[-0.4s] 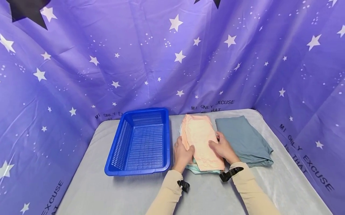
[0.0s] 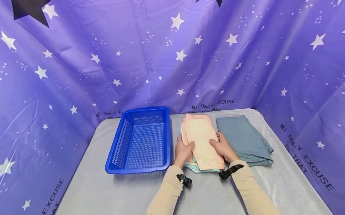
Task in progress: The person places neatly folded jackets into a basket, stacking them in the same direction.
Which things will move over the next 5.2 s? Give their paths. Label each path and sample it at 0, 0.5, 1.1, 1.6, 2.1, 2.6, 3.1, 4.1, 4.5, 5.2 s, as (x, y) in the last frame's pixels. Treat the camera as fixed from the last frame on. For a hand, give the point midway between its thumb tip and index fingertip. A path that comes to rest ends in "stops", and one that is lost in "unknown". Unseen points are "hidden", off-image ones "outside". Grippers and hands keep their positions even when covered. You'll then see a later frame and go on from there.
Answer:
stack of folded peach and mint clothes: (202, 143) (202, 142) (202, 143) (202, 143) (202, 141) (198, 137) (191, 134) (166, 129) (155, 131) (148, 135)
left hand: (190, 139) (196, 141) (197, 140) (197, 140) (196, 138) (192, 135) (184, 131) (159, 125) (149, 126) (142, 131)
right hand: (217, 136) (215, 135) (215, 135) (216, 134) (215, 131) (212, 127) (205, 123) (180, 119) (171, 123) (162, 127)

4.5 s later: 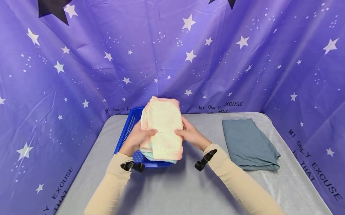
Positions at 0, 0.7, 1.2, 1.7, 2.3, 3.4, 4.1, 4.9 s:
stack of folded peach and mint clothes: (162, 129) (155, 133) (153, 131) (153, 133) (152, 136) (155, 138) stops
left hand: (156, 124) (149, 128) (149, 127) (149, 128) (148, 130) (151, 133) (163, 120) (214, 138)
right hand: (178, 122) (169, 126) (168, 125) (167, 126) (165, 132) (159, 156) (196, 132) (259, 126)

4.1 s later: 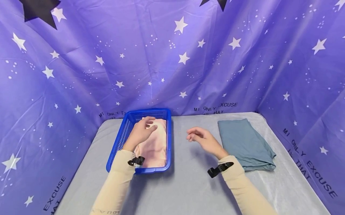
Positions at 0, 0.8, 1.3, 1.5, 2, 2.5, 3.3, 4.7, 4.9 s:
folded gray-blue jacket: (245, 144) (245, 144) (245, 144) (244, 145) (244, 145) (244, 145) (240, 143) (229, 135) (225, 133)
left hand: (158, 123) (210, 140) (227, 146) (230, 146) (231, 143) (231, 144) (230, 145) (219, 133) (215, 131)
right hand: (191, 134) (254, 126) (261, 131) (262, 135) (265, 140) (261, 143) (254, 140) (244, 131) (240, 130)

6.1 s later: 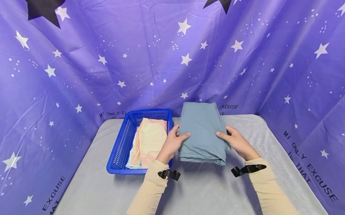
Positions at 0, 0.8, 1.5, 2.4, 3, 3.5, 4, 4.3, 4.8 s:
folded gray-blue jacket: (202, 133) (185, 133) (169, 136) (159, 137) (153, 139) (150, 141) stops
left hand: (191, 129) (173, 129) (157, 132) (147, 133) (141, 133) (139, 134) (141, 137) (144, 140) (148, 140)
right hand: (219, 131) (200, 134) (185, 136) (176, 136) (172, 142) (169, 140) (167, 142) (165, 143) (164, 143)

